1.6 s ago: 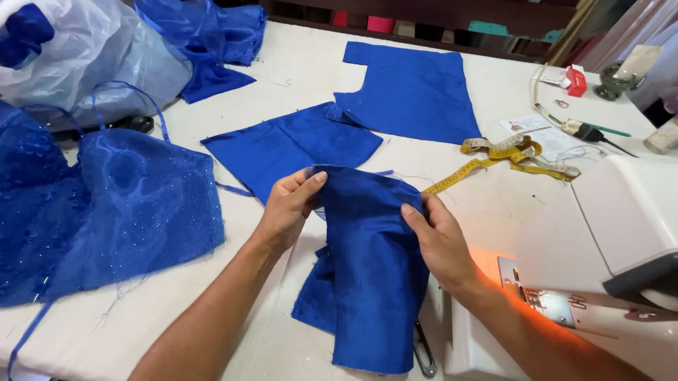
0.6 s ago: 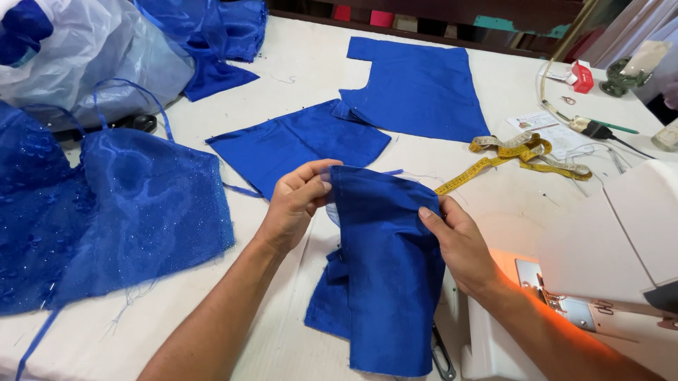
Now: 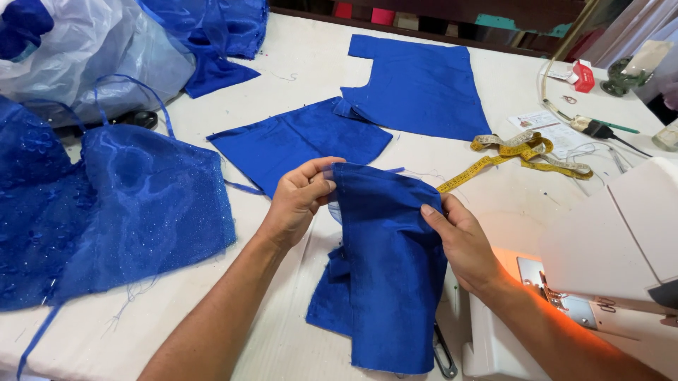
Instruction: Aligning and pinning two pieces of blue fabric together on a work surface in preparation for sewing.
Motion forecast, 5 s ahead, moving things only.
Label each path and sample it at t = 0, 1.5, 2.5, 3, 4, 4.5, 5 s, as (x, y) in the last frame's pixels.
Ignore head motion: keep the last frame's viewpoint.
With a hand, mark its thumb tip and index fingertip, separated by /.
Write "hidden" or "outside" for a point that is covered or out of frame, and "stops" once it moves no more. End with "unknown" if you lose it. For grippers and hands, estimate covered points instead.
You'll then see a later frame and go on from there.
blue satin panel with glittery overlay: (386, 265) (385, 260) (360, 256) (358, 247) (342, 249) (350, 245) (338, 229)
left hand: (334, 187)/(343, 160) (352, 191)/(358, 187) (362, 165)/(354, 164) (361, 166)/(353, 160) (350, 144)/(361, 146) (358, 180)/(357, 166) (349, 159)/(358, 157)
right hand: (421, 201)/(412, 197) (431, 196)/(420, 191) (355, 194)/(379, 156) (390, 178)/(382, 160) (371, 201)/(371, 180) (383, 164)/(376, 165) (369, 165)/(381, 149)

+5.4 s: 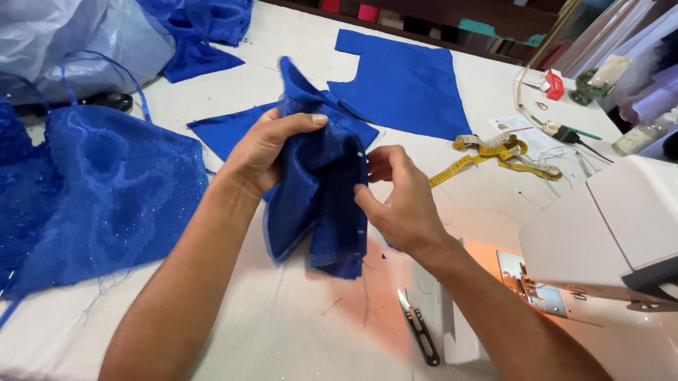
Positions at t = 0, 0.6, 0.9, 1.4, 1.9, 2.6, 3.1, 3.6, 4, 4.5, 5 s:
blue satin panel with glittery overlay: (320, 180) (315, 172) (312, 166) (295, 195) (195, 154) (297, 309) (295, 306) (285, 296) stops
left hand: (324, 121)/(322, 114) (303, 112)/(296, 97) (294, 106)/(275, 93) (216, 68)/(219, 28) (87, 86)/(60, 96) (264, 205)/(257, 198) (282, 204)/(286, 189) (331, 220)/(339, 217) (352, 221)/(344, 211) (349, 216)/(355, 211) (354, 210)/(358, 208)
right hand: (356, 189)/(368, 160) (392, 150)/(383, 145) (394, 161)/(385, 157) (377, 202)/(363, 198) (336, 117)/(330, 112) (376, 287)/(363, 278) (369, 293)/(361, 264) outside/(318, 370) (327, 307)/(342, 285) (333, 314)/(326, 283) (331, 315)/(324, 284)

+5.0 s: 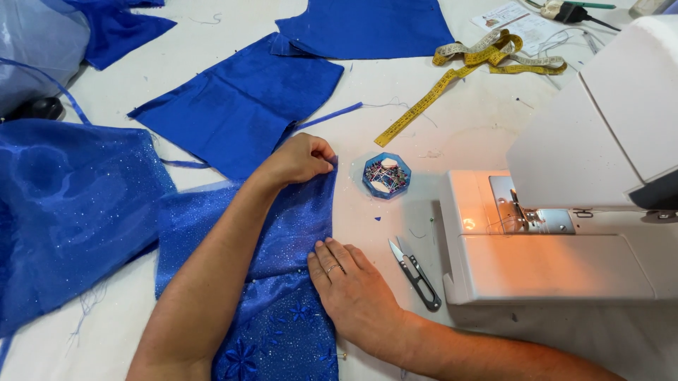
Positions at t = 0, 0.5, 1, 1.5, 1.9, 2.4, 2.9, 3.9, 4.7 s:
blue satin panel with glittery overlay: (275, 275) (275, 277) (259, 293) (256, 285) (254, 287) (251, 287) (253, 292) (241, 303) (264, 300)
left hand: (331, 167)/(335, 163) (324, 164)/(334, 164) (322, 228)/(328, 211) (317, 208)/(330, 185) (326, 198)/(333, 181) (326, 238)/(331, 166) (329, 198)/(334, 168) (259, 187)/(250, 165) (206, 221)/(221, 208)
right hand: (323, 284)/(310, 254) (325, 286)/(309, 255) (321, 289)/(310, 266) (317, 293)/(309, 269) (319, 294)/(308, 269) (321, 299)/(309, 272) (323, 306)/(308, 276) outside (430, 290)/(396, 296)

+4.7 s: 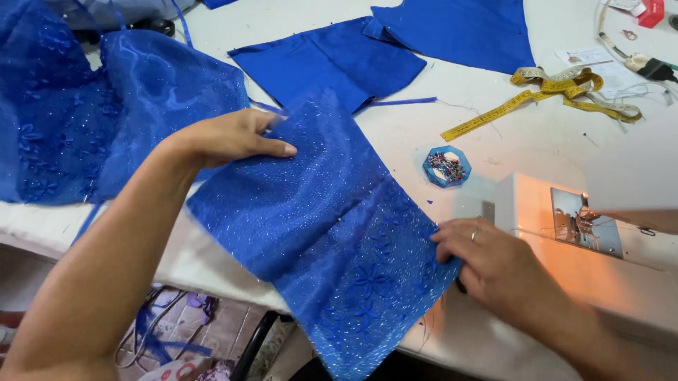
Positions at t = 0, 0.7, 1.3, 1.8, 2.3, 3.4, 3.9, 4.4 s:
blue satin panel with glittery overlay: (326, 233) (322, 232) (308, 225) (307, 230) (316, 227) (336, 225) stops
left hand: (298, 150)/(306, 146) (253, 197)/(239, 183) (219, 181)/(221, 194) (221, 271)/(210, 210) (201, 242)/(195, 208) (321, 162)/(294, 126) (310, 143)/(288, 118) (325, 169)/(321, 151)
right hand: (476, 265)/(445, 261) (395, 214)/(379, 206) (303, 253)/(321, 220) (299, 262)/(313, 210) (285, 271)/(303, 198) (276, 273)/(298, 188) (301, 214)/(319, 172) (292, 219)/(320, 161)

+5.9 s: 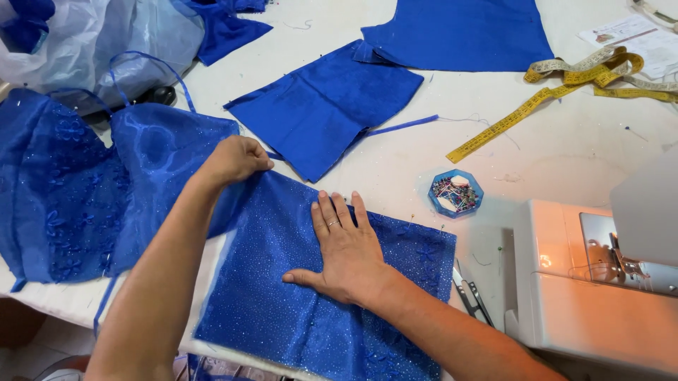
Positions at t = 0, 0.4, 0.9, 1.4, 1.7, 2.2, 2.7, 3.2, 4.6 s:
left hand: (268, 164)/(268, 163) (318, 202)/(326, 197) (317, 210)/(292, 178) (319, 212)/(288, 176) (321, 214)/(287, 176) (316, 215)/(284, 177) (314, 215)/(282, 170) (316, 216)/(285, 176) (285, 196)/(283, 174)
right hand: (280, 277)/(316, 207) (281, 280)/(314, 207) (280, 276)/(315, 207) (284, 290)/(317, 212) (419, 189)/(425, 189) (455, 194)/(465, 182) (484, 179)/(462, 189) (433, 183)/(421, 187) (283, 160)/(289, 167)

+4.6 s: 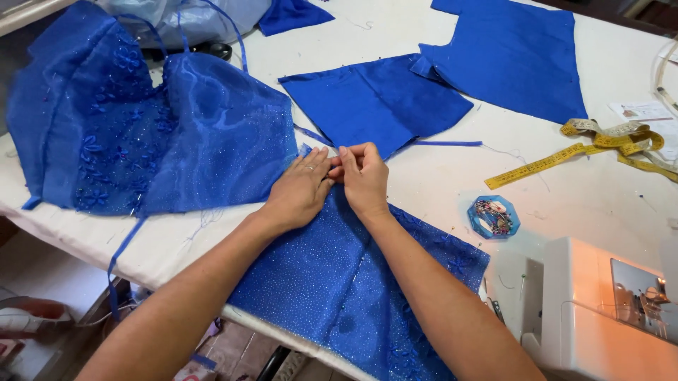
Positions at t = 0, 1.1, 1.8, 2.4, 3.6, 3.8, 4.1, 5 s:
left hand: (333, 181)/(331, 159) (320, 155)/(320, 148) (321, 151)/(318, 145) (319, 169)/(324, 145) (317, 161)/(309, 141) (301, 160)/(300, 140) (277, 176)/(283, 134) (203, 140)/(187, 124)
right hand: (343, 145)/(344, 153) (336, 151)/(336, 157) (334, 150)/(335, 158) (335, 147)/(336, 158) (333, 158)/(330, 154) (319, 169)/(318, 163) (312, 179)/(314, 168) (296, 208)/(318, 168)

